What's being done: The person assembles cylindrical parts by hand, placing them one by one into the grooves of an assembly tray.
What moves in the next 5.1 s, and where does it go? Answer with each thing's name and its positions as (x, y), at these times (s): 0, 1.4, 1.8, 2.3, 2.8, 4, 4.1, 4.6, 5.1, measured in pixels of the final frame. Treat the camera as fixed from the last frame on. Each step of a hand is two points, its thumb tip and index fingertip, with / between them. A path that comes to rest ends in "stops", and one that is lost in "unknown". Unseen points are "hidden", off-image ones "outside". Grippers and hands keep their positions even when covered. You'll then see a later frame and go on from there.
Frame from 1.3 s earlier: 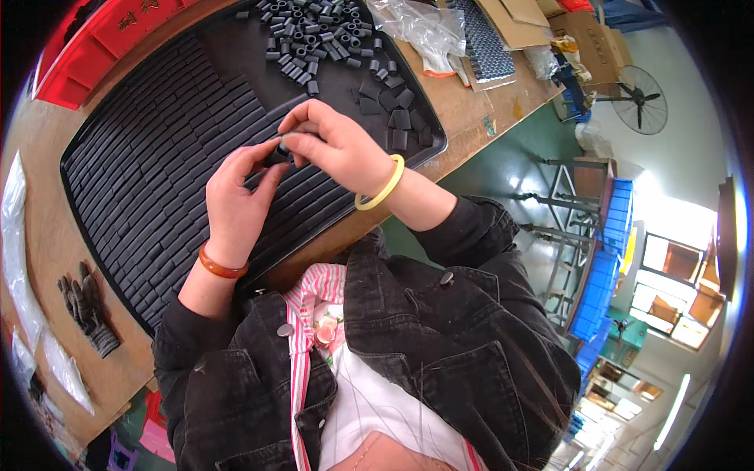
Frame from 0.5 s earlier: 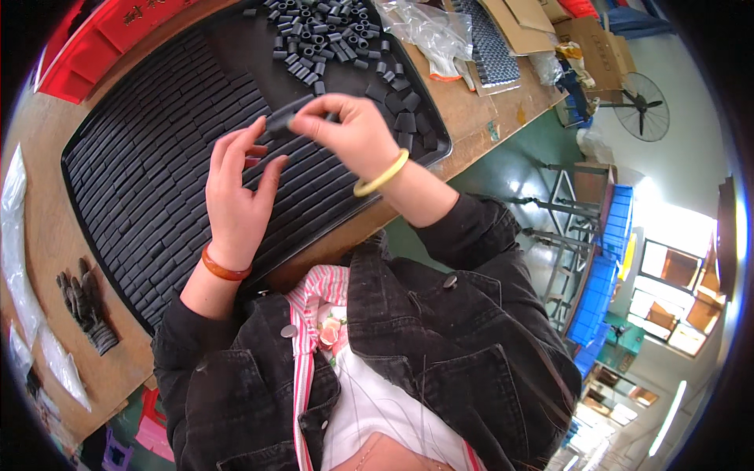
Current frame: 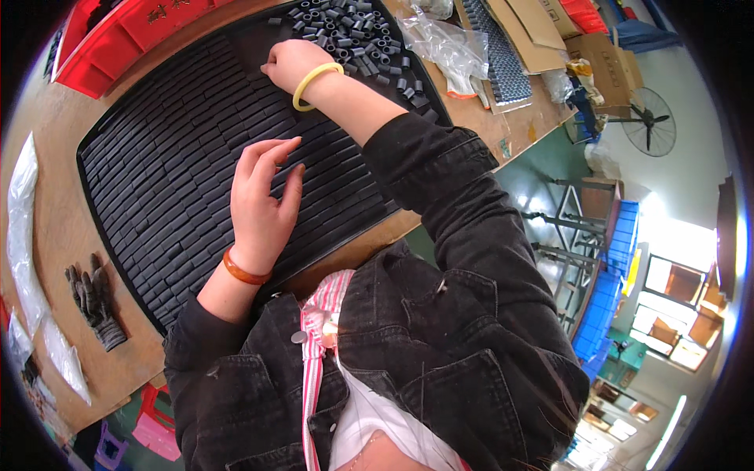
black rubber sleeve: hidden (343, 167) (306, 163) (301, 166) (301, 163) (256, 68) (257, 67) hidden hidden
black rubber sleeve: hidden hidden hidden hidden hidden hidden hidden (401, 123) (339, 162)
left hand: (297, 168)/(296, 141) (318, 186)/(330, 160) (306, 176)/(302, 162) (306, 176)/(299, 155) (304, 174)/(299, 155) (297, 169)/(300, 149) (296, 169)/(301, 150) (298, 167)/(303, 150) (313, 181)/(326, 156)
right hand: (263, 69)/(274, 66) (323, 185)/(329, 168) (332, 146)/(326, 142) (306, 156)/(311, 144) (311, 151)/(326, 143) (259, 61)/(273, 55) (259, 60)/(274, 53) (393, 120)/(401, 106) (344, 161)/(353, 150)

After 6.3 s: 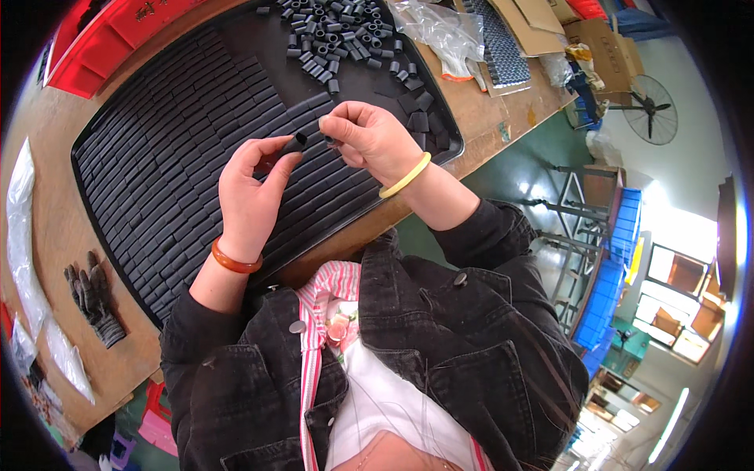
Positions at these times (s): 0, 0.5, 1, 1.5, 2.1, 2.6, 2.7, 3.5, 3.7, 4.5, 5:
black rubber sleeve: (295, 144) (287, 152) (291, 148) (290, 145) (243, 41) hidden hidden hidden hidden hidden hidden
black rubber sleeve: hidden hidden hidden hidden hidden hidden hidden (335, 146) (302, 167) (290, 149) (289, 153)
short gray tube: hidden hidden hidden hidden hidden hidden hidden hidden hidden (314, 129) (295, 146)
left hand: (296, 158)/(290, 143) (296, 162)/(289, 149) (294, 160)/(286, 145) (292, 160)/(287, 138) (285, 153)/(277, 125) (276, 152)/(276, 127) (277, 150)/(278, 127) (301, 163)/(302, 135) (304, 178)/(302, 146) (298, 162)/(294, 143) (297, 164)/(293, 142)
right hand: (324, 123)/(324, 128) (288, 145)/(319, 120) (302, 145)/(313, 130) (302, 152)/(309, 140) (244, 29)/(254, 29) (270, 33)/(288, 24) (323, 38)/(336, 34) (339, 144)/(351, 146) (299, 159)/(309, 158) (324, 135)/(313, 126) (300, 158)/(308, 144)

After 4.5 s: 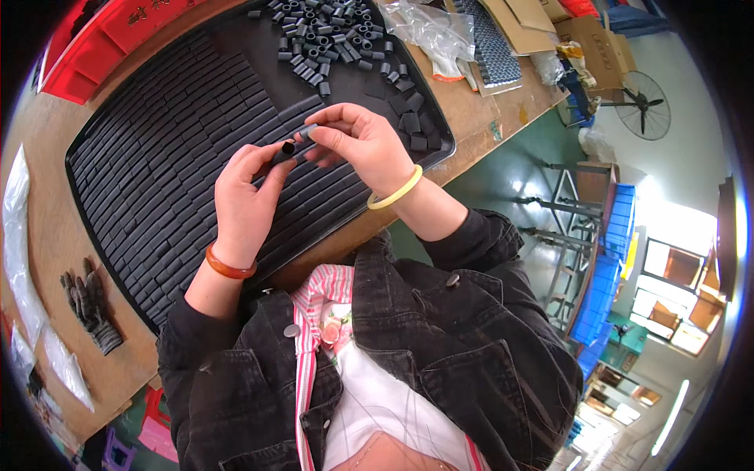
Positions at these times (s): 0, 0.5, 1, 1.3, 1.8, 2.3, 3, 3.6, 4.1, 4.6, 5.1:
black rubber sleeve: (283, 152) (281, 156) (280, 80) (232, 41) hidden hidden hidden hidden hidden hidden hidden
black rubber sleeve: hidden hidden hidden hidden hidden (376, 93) (309, 159) (296, 163) stops
handful of short gray tubes: hidden hidden hidden hidden hidden hidden (404, 76) (384, 69) (386, 58) (421, 80) (416, 81)
short gray tube: (306, 132) (287, 149) hidden hidden hidden hidden hidden hidden hidden hidden hidden
left hand: (290, 165)/(286, 146) (289, 167)/(285, 145) (282, 157)/(253, 110) (278, 160)/(258, 116) (274, 160)/(256, 117) (276, 158)/(264, 118) (294, 177)/(309, 145) (294, 173)/(290, 157) stops
right hand: (316, 137)/(305, 129) (292, 161)/(300, 147) (293, 77)/(297, 78) (233, 37)/(245, 36) (240, 35)/(258, 22) (381, 85)/(388, 76) (311, 176)/(309, 134) (378, 78)/(397, 67) (376, 63)/(394, 58) (426, 54)/(411, 62) (424, 58)/(406, 63)

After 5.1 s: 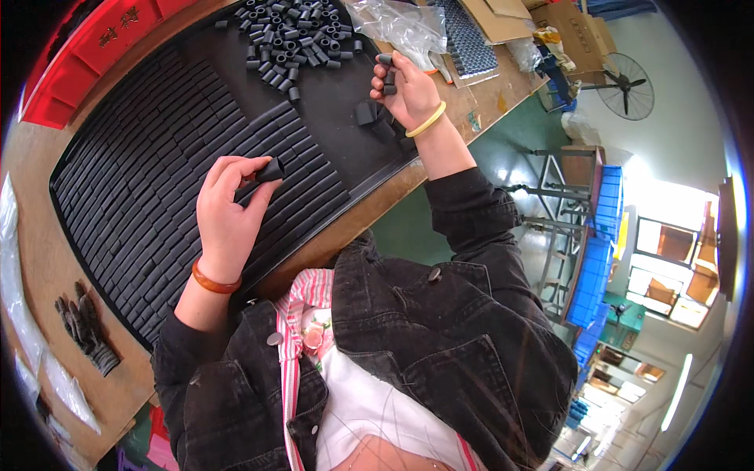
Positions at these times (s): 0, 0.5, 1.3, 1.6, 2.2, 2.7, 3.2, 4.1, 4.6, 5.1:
black rubber sleeve: (270, 171) (271, 171) (268, 167) (266, 167) (260, 165) (265, 105) (203, 54) hidden hidden hidden
black rubber sleeve: (365, 113) (365, 113) (365, 113) (365, 113) (365, 113) hidden hidden (364, 112) (267, 161) (251, 163)
handful of short gray tubes: (388, 78) (342, 64) (348, 112) (301, 147) (298, 156) hidden hidden hidden hidden hidden
short gray tube: hidden hidden (334, 103) (278, 157) hidden hidden hidden hidden hidden hidden
left hand: (273, 183)/(265, 162) (272, 183)/(266, 161) (271, 179)/(263, 158) (271, 178)/(261, 159) (264, 176)/(257, 158) (254, 168)/(237, 137) (254, 171)/(251, 147) (256, 168)/(258, 150) (271, 178)/(261, 149) (257, 172)/(256, 156)
right hand: (394, 54)/(376, 61) (336, 68)/(343, 58) (345, 84)/(329, 96) (285, 152)/(279, 148) (271, 168)/(278, 154) (277, 101)/(280, 102) (199, 51)/(213, 44) (359, 115)/(372, 106) (275, 157)/(283, 156) (291, 138)/(280, 130)

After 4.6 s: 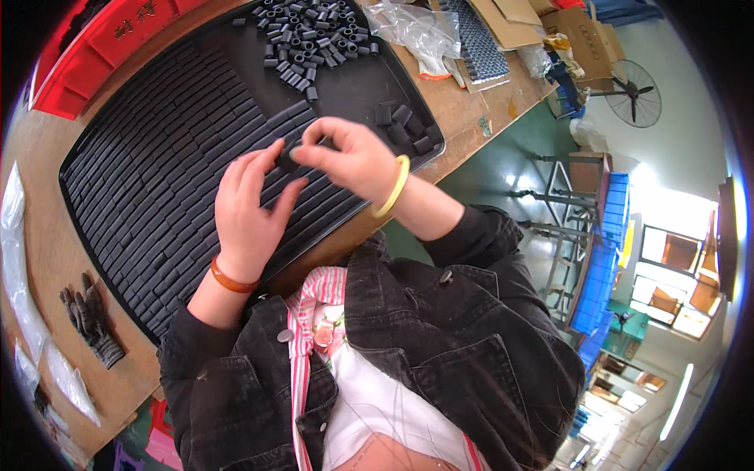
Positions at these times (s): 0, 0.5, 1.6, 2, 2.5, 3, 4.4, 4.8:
black rubber sleeve: (287, 158) (272, 159) (269, 147) (231, 43) (213, 43) hidden hidden hidden
black rubber sleeve: hidden hidden hidden hidden hidden (388, 113) (272, 152) (272, 158)
left hand: (290, 175)/(281, 146) (276, 168)/(275, 152) (278, 170)/(266, 139) (276, 167)/(267, 136) (270, 165)/(268, 140) (273, 163)/(273, 142) (272, 165)/(267, 147) (277, 169)/(269, 150)
right hand: (295, 154)/(302, 154) (311, 136)/(299, 128) (283, 145)/(285, 140) (234, 38)/(247, 37) (216, 40)/(236, 30) (372, 70)/(384, 65) (299, 125)/(286, 130) (280, 147)/(286, 135)

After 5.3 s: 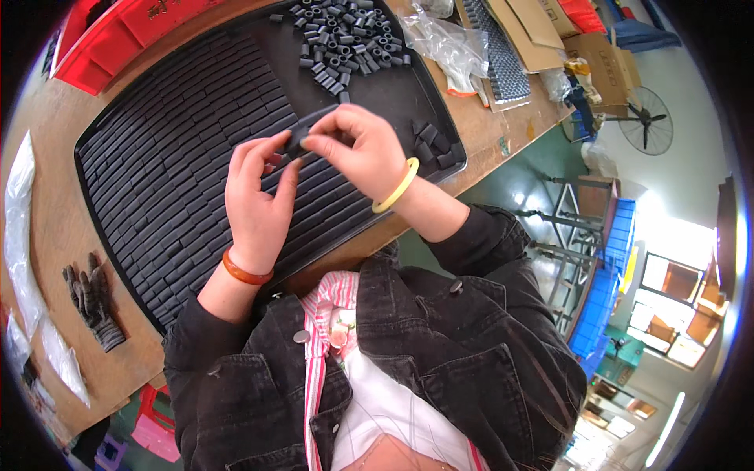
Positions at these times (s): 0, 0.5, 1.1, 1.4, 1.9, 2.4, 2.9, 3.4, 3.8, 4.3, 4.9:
black rubber sleeve: (296, 144) (250, 33) (243, 27) hidden hidden hidden hidden hidden hidden hidden hidden
black rubber sleeve: hidden hidden hidden hidden (428, 132) (392, 140) (306, 159) (306, 153) (301, 154) (303, 158) (304, 148)
right hand: (310, 143)/(315, 137) (249, 28)/(261, 24) (243, 29)/(249, 22) (277, 18)/(287, 13) (421, 136)/(435, 125) (391, 129)/(393, 116) (310, 156)/(314, 142) (332, 149)/(318, 137) (330, 151)/(323, 143) (319, 154)/(318, 137) (315, 150)/(319, 143)

